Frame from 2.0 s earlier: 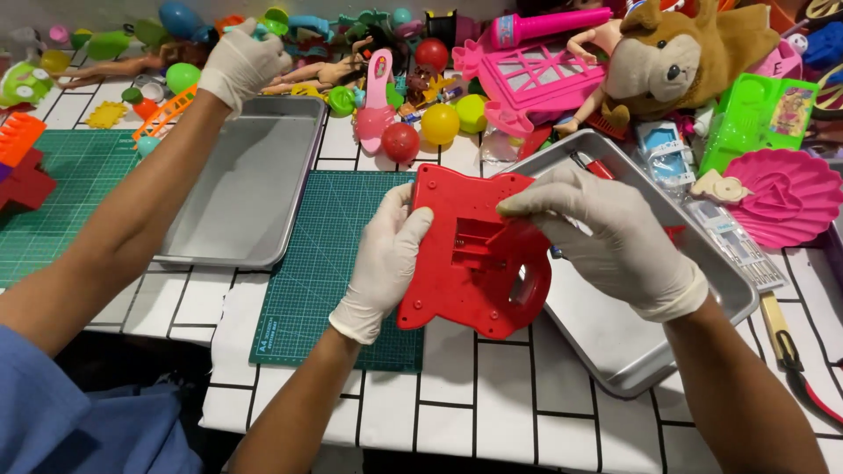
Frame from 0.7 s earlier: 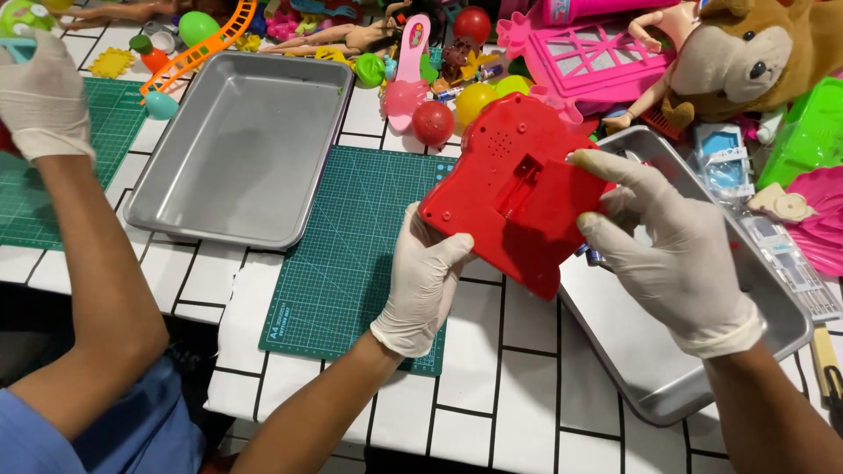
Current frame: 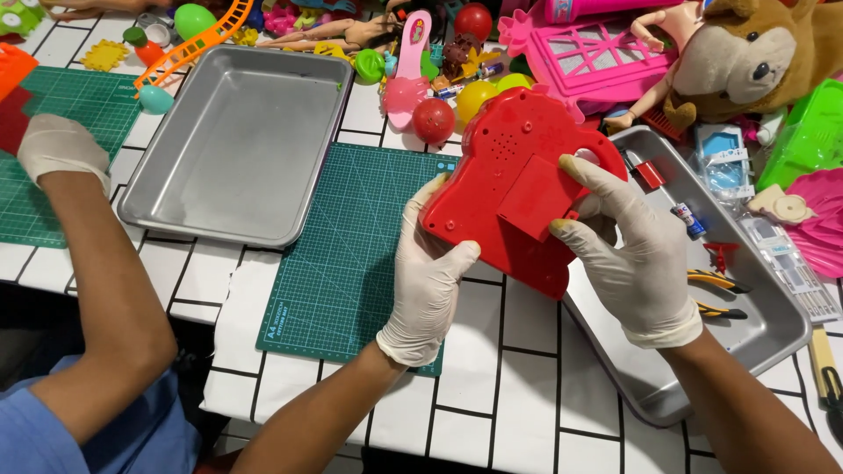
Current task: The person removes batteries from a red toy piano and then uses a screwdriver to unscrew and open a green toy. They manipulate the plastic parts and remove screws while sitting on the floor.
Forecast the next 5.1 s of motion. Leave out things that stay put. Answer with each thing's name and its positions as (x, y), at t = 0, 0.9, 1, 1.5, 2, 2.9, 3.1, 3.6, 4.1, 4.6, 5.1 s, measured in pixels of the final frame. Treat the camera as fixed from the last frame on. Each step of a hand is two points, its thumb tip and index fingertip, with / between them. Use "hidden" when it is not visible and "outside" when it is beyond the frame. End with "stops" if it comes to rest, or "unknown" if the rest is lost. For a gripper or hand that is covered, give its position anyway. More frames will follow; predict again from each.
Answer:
red toy piano: (520, 188) (522, 194) (519, 197) (524, 206) (514, 208) outside outside outside outside outside outside
red battery cover: (539, 198) (538, 206) (532, 204) (534, 214) (518, 225) hidden hidden hidden hidden hidden hidden
pink lattice toy panel: (589, 61) (589, 61) (589, 61) (589, 61) (589, 61) (589, 61) (589, 61) (589, 61) (589, 61) (595, 67) (603, 30)
left hand: (480, 243)/(444, 180) (483, 246)/(451, 188) (477, 241)/(448, 187) (472, 230)/(456, 182) (505, 247)/(447, 187) (370, 42)/outside (388, 2)/outside (380, 12)/outside (345, 5)/outside (530, 121)/(558, 75) (568, 55)/(563, 44)
right hand: (557, 218)/(575, 162) (542, 230)/(585, 177) (557, 225)/(575, 175) (557, 218)/(582, 146) (539, 228)/(564, 169) (647, 199)/(645, 128) (655, 212)/(647, 160) (669, 214)/(657, 163) (732, 221)/(718, 162) outside outside

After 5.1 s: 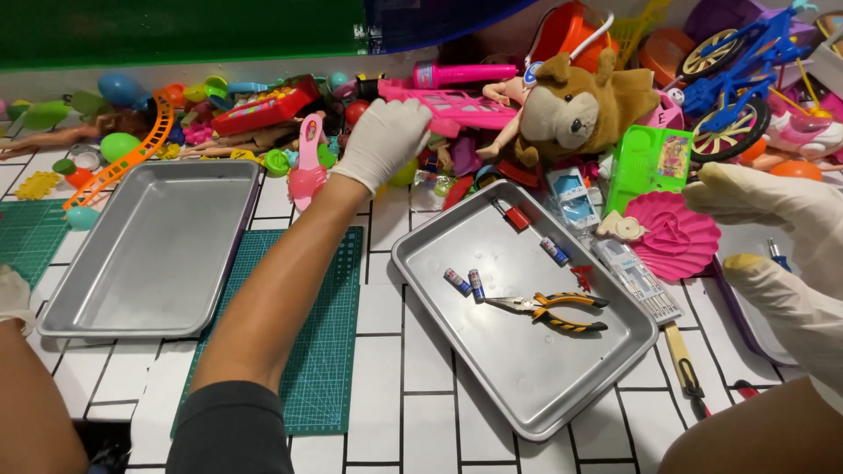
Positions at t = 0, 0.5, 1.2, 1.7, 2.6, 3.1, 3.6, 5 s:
pink lattice toy panel: (450, 107) (456, 73) (438, 128) stops
brown plush bear: (582, 108) (582, 108) (615, 149) (623, 40) (578, 86) stops
green plastic toy phone base: (649, 166) (649, 166) (649, 166) (649, 166) (649, 160) (680, 113) (667, 70) (466, 141)
left hand: (427, 129)/(420, 121) (436, 73)/(417, 57) (557, 219)/(581, 136) (611, 40)/(587, 40) (641, 160)/(612, 146) (673, 117)/(650, 102) (617, 65)/(622, 53) (454, 203)/(463, 192)
right hand: (718, 264)/(715, 178) (691, 208)/(684, 145) (801, 137)/(802, 88) outside (834, 134)/(824, 95) (786, 120)/(789, 95) (716, 132)/(777, 77) (587, 142)/(577, 134)

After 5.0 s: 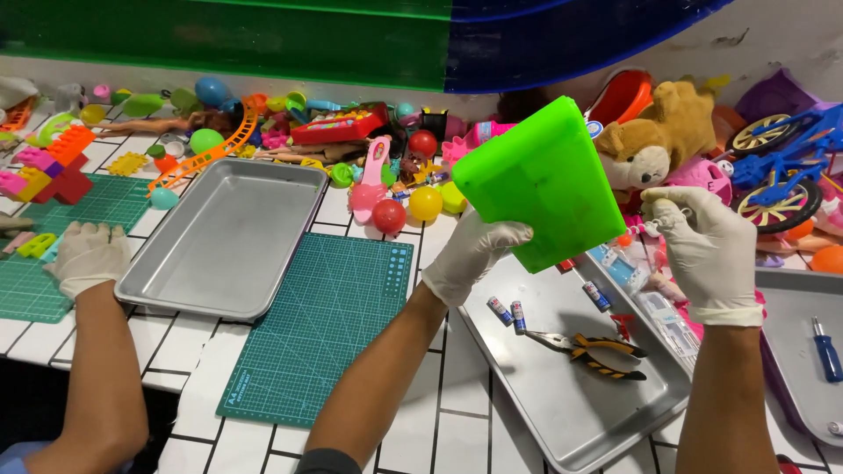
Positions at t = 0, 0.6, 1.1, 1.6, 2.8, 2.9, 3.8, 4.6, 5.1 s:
green plastic toy phone base: (540, 184) (533, 173) (355, 161) (327, 213) (373, 235) (387, 238) (386, 238) (401, 255) (400, 255)
white coiled cord: (648, 221) (663, 190) (626, 184) (440, 137) (453, 224) (453, 224) (485, 246) (520, 259) (514, 257)
blue-handled screwdriver: (826, 353) (826, 353) (826, 353) (826, 353) (826, 353) (826, 353) (718, 247) (535, 284) (529, 287)
green battery cover: hidden (493, 149) (297, 162) (294, 219) (325, 225) (339, 228) (364, 254) (369, 279) (372, 284)
left hand: (521, 238)/(529, 230) (507, 215)/(523, 203) (335, 197)/(345, 178) (329, 238)/(313, 218) (371, 253)/(350, 226) (376, 257)/(358, 222) (401, 283)/(389, 234) (411, 309)/(403, 259) (415, 307)/(412, 260)
right hand: (659, 201)/(649, 192) (717, 188)/(709, 179) (718, 187)/(703, 188) (484, 164)/(449, 109) (721, 341)/(718, 338) (827, 345)/outside (687, 263)/(683, 231) (542, 280)/(540, 263) (534, 285)/(537, 266)

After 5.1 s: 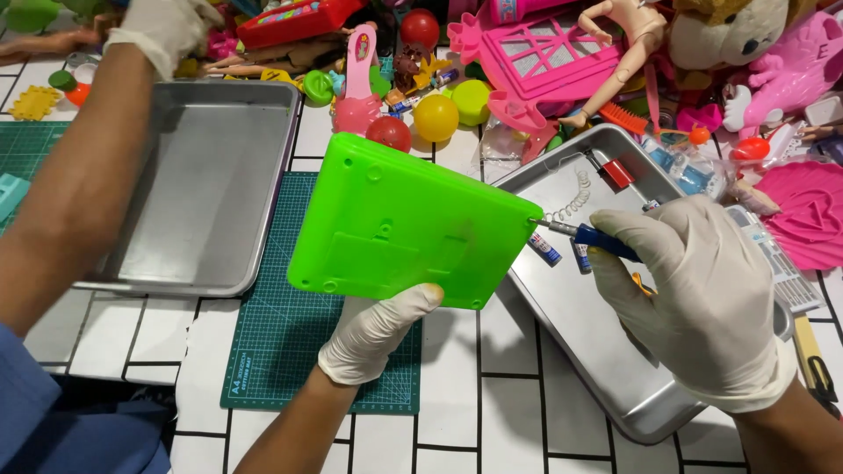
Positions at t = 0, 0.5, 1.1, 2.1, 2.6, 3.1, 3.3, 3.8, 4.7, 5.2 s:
green plastic toy phone base: (411, 224) (428, 242) (435, 238) (441, 229) (440, 227) (443, 228) (443, 224) (445, 226) (458, 219) (495, 174)
white coiled cord: (574, 199) (553, 191) (535, 178) (539, 188) (546, 189) (545, 181) (546, 183) (545, 185) (553, 197) (574, 178)
blue-handled screwdriver: (597, 238) (588, 241) (563, 224) (542, 225) (548, 223) (558, 217) (548, 220) (545, 223) (566, 218) (625, 186)
green battery cover: (374, 255) (418, 274) (433, 267) (436, 258) (432, 255) (436, 256) (438, 252) (442, 252) (450, 246) (482, 197)
left hand: (438, 286)/(423, 212) (456, 299)/(463, 248) (476, 290)/(469, 254) (478, 284)/(459, 245) (478, 284)/(454, 242) (480, 278)/(455, 234) (481, 277)/(458, 232) (483, 276)/(463, 236) (506, 261)/(461, 221) (553, 230)/(493, 166)
right hand: (600, 232)/(609, 209) (563, 227)/(575, 219) (544, 232)/(574, 216) (590, 226)/(566, 227) (550, 229)/(552, 229) (549, 226)/(547, 197) (549, 225)/(548, 219) (539, 230)/(547, 209) (556, 220)/(554, 189) (610, 182)/(612, 168)

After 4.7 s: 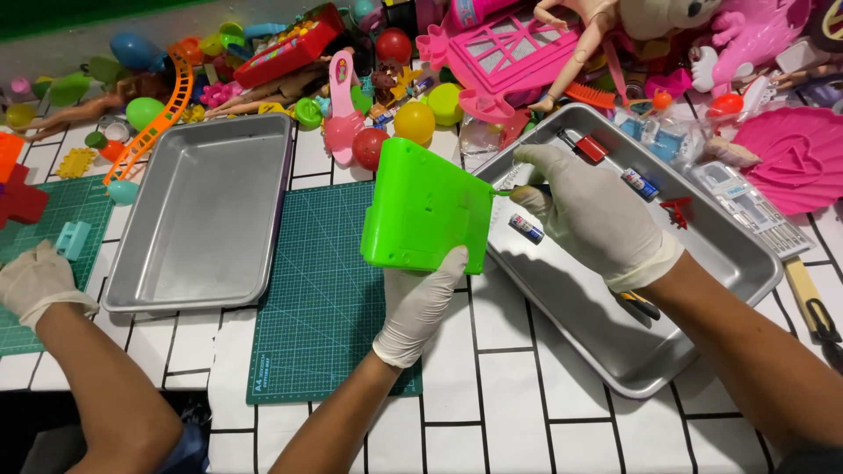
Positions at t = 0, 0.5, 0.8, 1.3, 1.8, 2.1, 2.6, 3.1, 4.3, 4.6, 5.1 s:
green plastic toy phone base: (427, 207) (448, 160) (447, 140) (453, 149) (452, 149) (455, 153) (559, 213) (558, 220) (449, 164) (453, 159) (468, 157)
white coiled cord: (510, 175) (524, 155) (533, 142) (549, 119) hidden hidden hidden hidden hidden hidden (581, 178)
blue-handled screwdriver: (524, 192) (557, 153) (565, 137) (560, 146) (569, 141) (568, 136) hidden hidden (572, 155) (588, 165) (629, 172)
green battery cover: (423, 232) (440, 182) (439, 162) (447, 167) (446, 168) hidden hidden hidden (447, 189) (436, 178) (456, 182)
left hand: (468, 236)/(436, 210) (502, 201)/(450, 155) (501, 173)/(458, 142) (505, 185)/(473, 156) (488, 198)/(473, 161) (494, 194)/(462, 131) (523, 204)/(553, 196) (476, 206)/(487, 180) (488, 209)/(478, 174) (450, 221)/(470, 203) (484, 216)/(493, 198)
right hand: (520, 197)/(515, 170) (555, 153)/(556, 141) (559, 154)/(550, 126) (565, 149)/(559, 147) (571, 144)/(567, 124) (571, 141)/(560, 120) (565, 152)/(561, 110) (560, 156)/(556, 119) (565, 164)/(551, 132) (572, 169)/(566, 145) (598, 172)/(592, 146)

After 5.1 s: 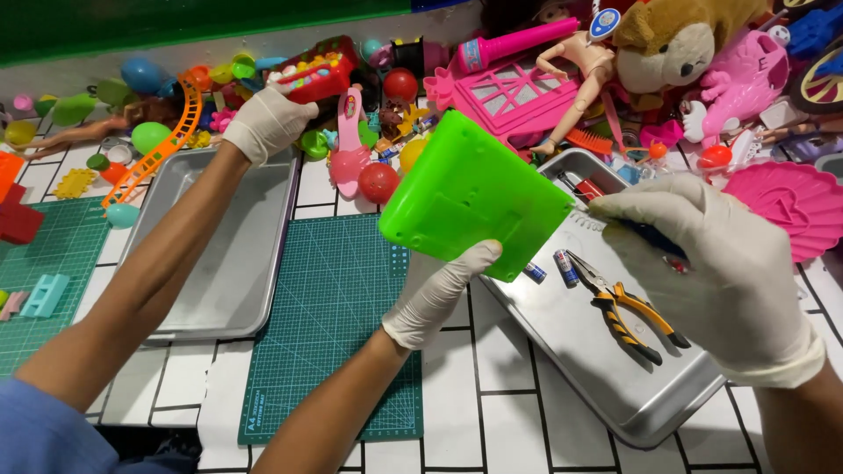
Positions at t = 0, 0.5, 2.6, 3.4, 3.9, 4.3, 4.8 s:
green plastic toy phone base: (474, 198) (499, 224) (447, 219) (511, 255) (525, 251) (519, 220) (520, 224)
white coiled cord: (585, 224) hidden hidden hidden hidden hidden (577, 342)
blue-handled screwdriver: (639, 229) (578, 257) hidden (713, 290) (629, 312) (653, 266) (681, 256)
green battery cover: (461, 221) (506, 259) hidden (618, 265) (556, 294) (581, 261) (608, 245)
left hand: (490, 258)/(497, 238) (540, 281)/(534, 259) (491, 259)/(500, 232) (541, 292)/(538, 257) (549, 307)/(551, 265) (549, 288)/(541, 249) (538, 280)/(523, 205)
right hand: (608, 226)/(603, 202) (549, 274)/(552, 225) unknown

